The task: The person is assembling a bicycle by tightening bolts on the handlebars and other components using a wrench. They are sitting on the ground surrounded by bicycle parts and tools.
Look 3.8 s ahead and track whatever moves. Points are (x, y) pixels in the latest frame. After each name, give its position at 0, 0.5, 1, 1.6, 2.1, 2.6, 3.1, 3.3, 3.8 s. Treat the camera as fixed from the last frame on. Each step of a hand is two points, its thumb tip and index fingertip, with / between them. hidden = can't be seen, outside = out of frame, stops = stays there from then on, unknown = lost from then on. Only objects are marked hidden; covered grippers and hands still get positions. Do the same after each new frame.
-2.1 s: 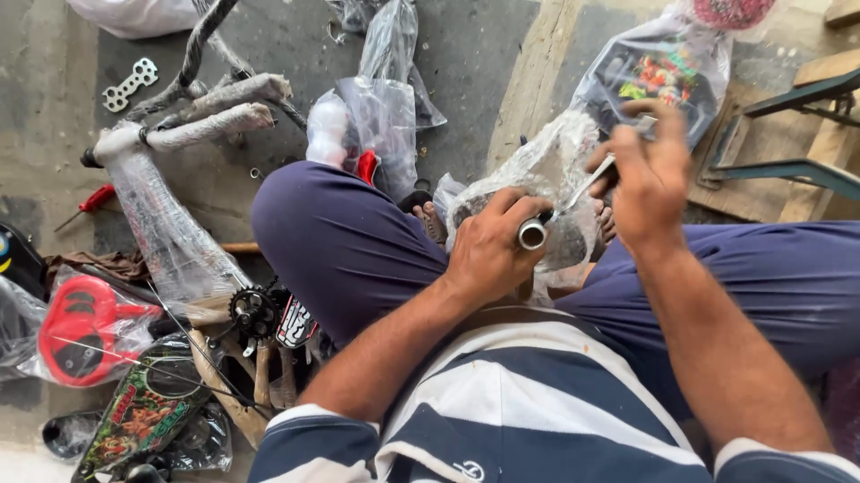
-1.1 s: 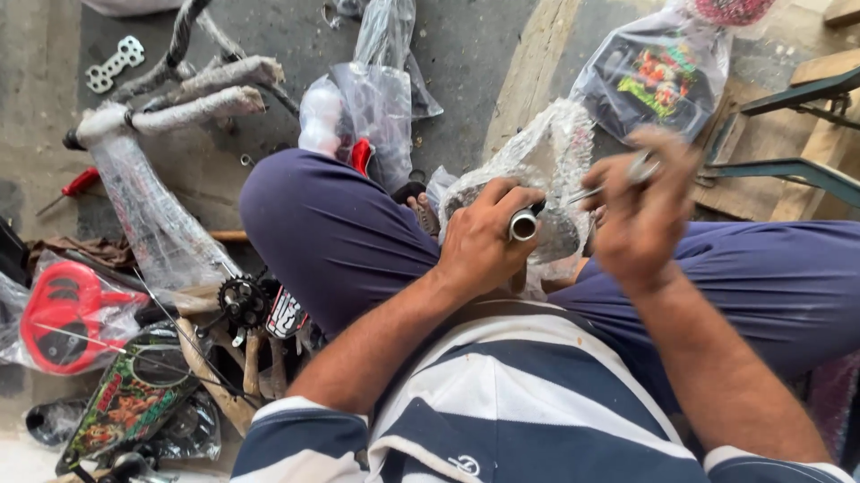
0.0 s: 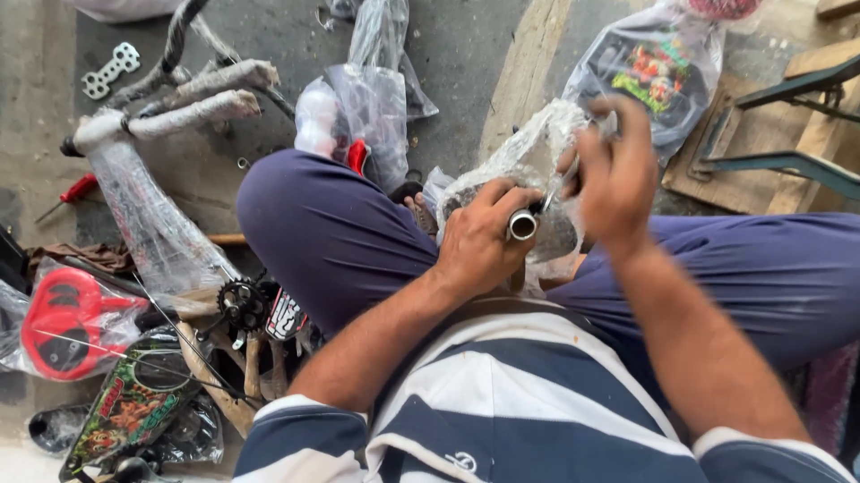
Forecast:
silver open-ended wrench: (572, 164) (571, 157) (573, 159) (580, 153) (724, 128) hidden hidden hidden hidden
bubble-wrapped gray saddle with post and backrest: (521, 190) (516, 190) (517, 193) (525, 190) (348, 199) (315, 161) (344, 149) (334, 147) (346, 146)
left hand: (533, 237)/(538, 199) (528, 229)/(532, 193) (531, 226)/(534, 196) (538, 219)/(524, 174) (215, 131)/(222, 80) (127, 127)/(188, 86) (304, 148)/(263, 135) (300, 140)/(262, 130) (287, 134)/(278, 128)
right hand: (585, 127)/(591, 110) (583, 121)/(588, 104) (583, 113)/(585, 100) (602, 113)/(598, 101) (687, 115)/(678, 111) (564, 268)/(547, 208) (405, 108)/(382, 83) (390, 112)/(365, 84) (383, 102)/(373, 76)

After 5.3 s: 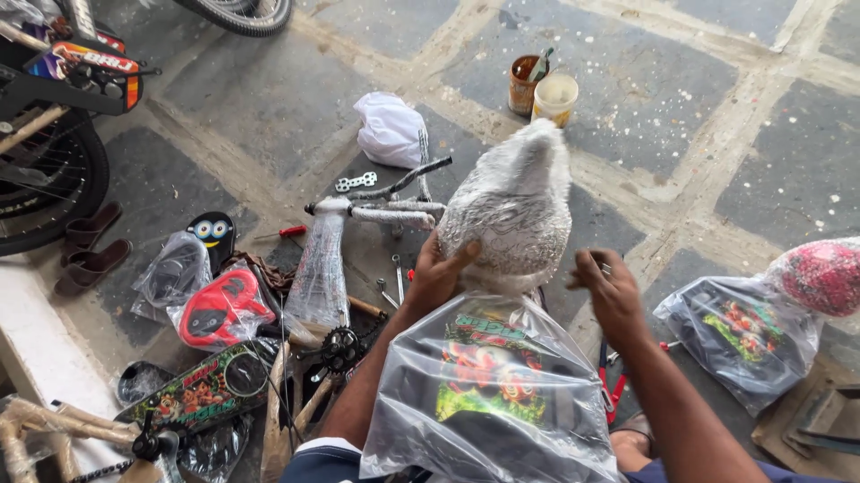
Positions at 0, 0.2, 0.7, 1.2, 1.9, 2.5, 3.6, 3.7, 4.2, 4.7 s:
silver open-ended wrench: (599, 271) (675, 274) hidden hidden (775, 390) (687, 370) (670, 339) (707, 328) (621, 374) (701, 338)
bubble-wrapped gray saddle with post and backrest: (505, 248) (526, 202) (622, 290) (598, 316) (614, 339) (612, 340) stops
left hand: (472, 242)/(475, 221) (517, 225)/(488, 179) (595, 349)/(594, 338) (582, 318)/(567, 283) (620, 360)/(625, 337) (614, 373)/(614, 337) (620, 390)/(618, 352) (620, 382)/(615, 348) (610, 379)/(611, 343) (613, 382)/(611, 347)
right hand: (585, 258)/(580, 259) (646, 260)/(634, 256) (651, 297)/(630, 296) (611, 312)/(600, 323) (788, 362)/(742, 383) (671, 363)/(700, 345) (697, 310)/(701, 306) (716, 317)/(721, 317) (604, 389)/(603, 378) (703, 333)/(707, 320)

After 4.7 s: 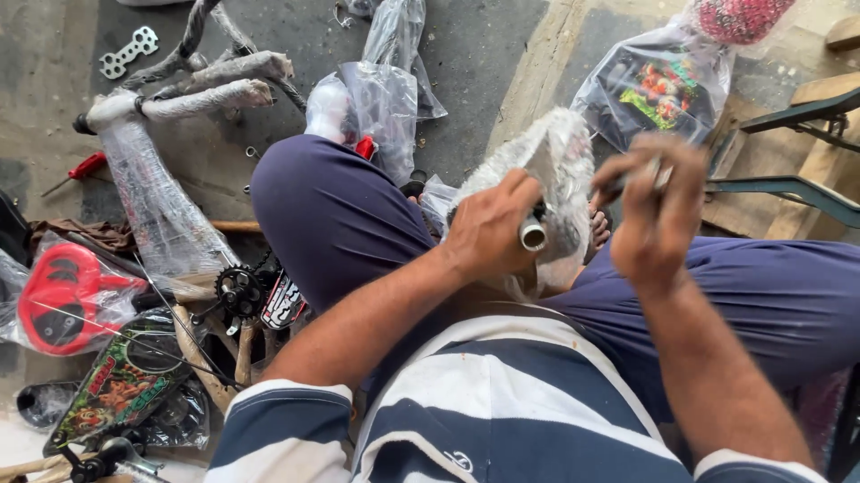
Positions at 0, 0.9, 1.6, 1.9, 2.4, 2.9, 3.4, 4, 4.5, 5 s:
silver open-ended wrench: (638, 181) (601, 234) (595, 220) (598, 192) (591, 228) (584, 230) (593, 222) (590, 209) (646, 195) (604, 194)
bubble-wrapped gray saddle with post and backrest: (535, 199) (534, 202) (539, 208) (541, 211) (543, 207) (543, 207) (545, 207) (542, 205) (543, 201) (544, 215)
left hand: (544, 238)/(533, 202) (546, 240)/(534, 207) (546, 243)/(535, 217) (546, 246)/(538, 219) (548, 250)/(542, 219) (551, 244)/(538, 217) (551, 243)/(542, 217) (542, 243)/(536, 215) (553, 250)/(547, 222) (553, 250)/(544, 225)
right hand: (641, 175)/(642, 151) (609, 243)/(608, 217) (611, 209)/(604, 201) (625, 153)/(610, 160) (602, 205)/(601, 204) (595, 222)/(595, 212) (623, 214)/(614, 195) (627, 200)/(615, 184) (709, 194)/(691, 185) (636, 154)/(618, 164)

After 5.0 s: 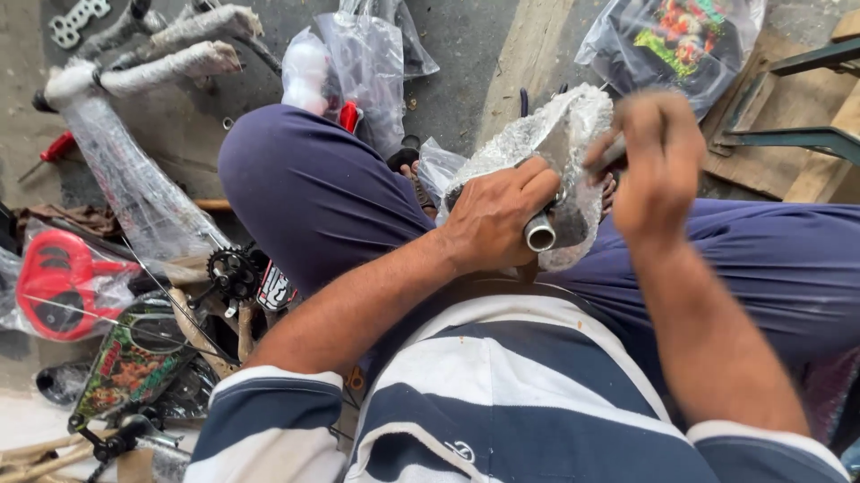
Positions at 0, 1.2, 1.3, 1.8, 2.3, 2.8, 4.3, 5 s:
silver open-ended wrench: (606, 156) (620, 125) (609, 170) (584, 152) (599, 194) (593, 202) stops
right hand: (642, 108)/(622, 120) (661, 84)/(630, 104) (665, 141)/(637, 142) (623, 76)/(604, 98) (618, 180)/(612, 176) (633, 202)/(621, 179) (613, 211)/(610, 192) (609, 206)/(605, 184)

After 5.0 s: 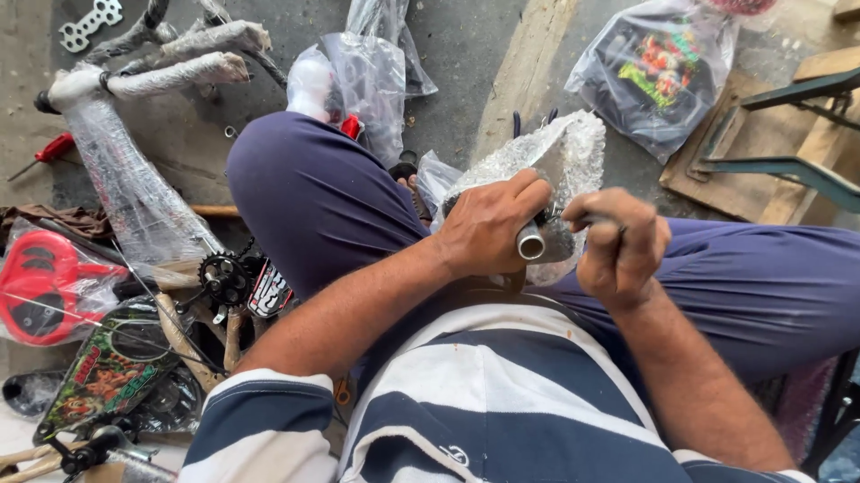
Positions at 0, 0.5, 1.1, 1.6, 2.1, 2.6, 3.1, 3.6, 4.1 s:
silver open-ended wrench: (589, 219) (592, 211) (631, 195) (588, 164) (588, 202) (569, 224) (616, 178) (574, 218) (623, 258)
bubble-wrapped gray saddle with post and backrest: (535, 196) (536, 199) (536, 201) (533, 193) (530, 186) (527, 185) (527, 189) (524, 183) (541, 135)
left hand: (541, 235)/(534, 206) (545, 238)/(534, 209) (536, 236)/(529, 209) (539, 235)/(531, 205) (539, 228)/(531, 203) (542, 228)/(527, 198) (533, 221)/(527, 191) (536, 228)/(530, 199) (573, 199)/(539, 149)
right hand: (605, 218)/(600, 198) (623, 209)/(608, 200) (678, 170)/(647, 174) (633, 106)/(609, 129) (604, 172)/(595, 180) (581, 220)/(578, 210) (650, 151)/(624, 160) (580, 193)/(580, 204) (625, 208)/(606, 222)

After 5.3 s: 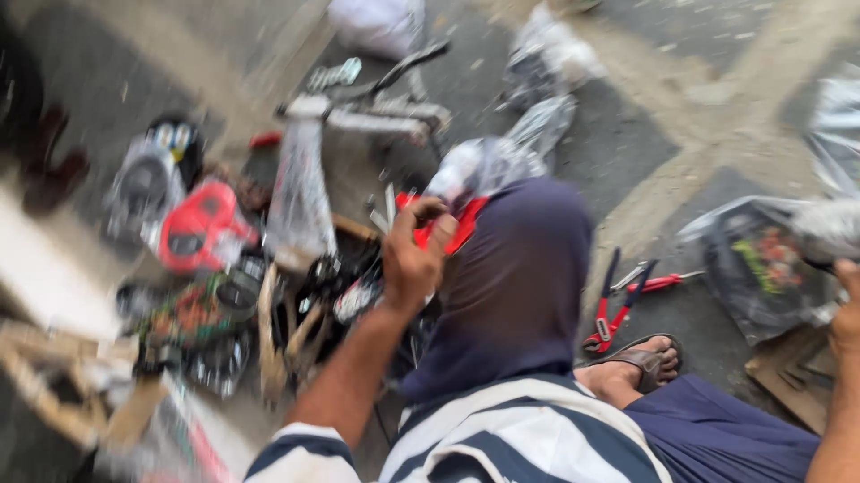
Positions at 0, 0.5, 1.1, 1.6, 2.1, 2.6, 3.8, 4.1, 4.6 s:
bubble-wrapped gray saddle with post and backrest: (826, 231) hidden hidden hidden (859, 217) stops
red plastic basket: (450, 225) (450, 225) (417, 184) (391, 165) stops
white bottle in plastic wrap: (470, 168) (470, 168) (453, 129) stops
clear bag of small dark parts: (527, 78) (527, 78) (527, 78) (527, 78) (527, 78) (527, 78) (635, 181) (650, 164) (590, 170)
left hand: (449, 221)/(438, 205) (404, 217)/(399, 221) (388, 189)/(371, 178) (470, 190)/(466, 173) (500, 210)/(486, 186) (561, 59)/(572, 28) (714, 145)/(720, 137) (647, 170)/(638, 156) (657, 175)/(637, 188)
right hand: (760, 257)/(779, 245) (665, 280)/(665, 268) (623, 284)/(623, 273) (610, 296)/(611, 283) (629, 270)/(628, 242) (611, 274)/(617, 234) (732, 185)/(731, 156) (778, 177)/(772, 159) (663, 219)/(668, 211)

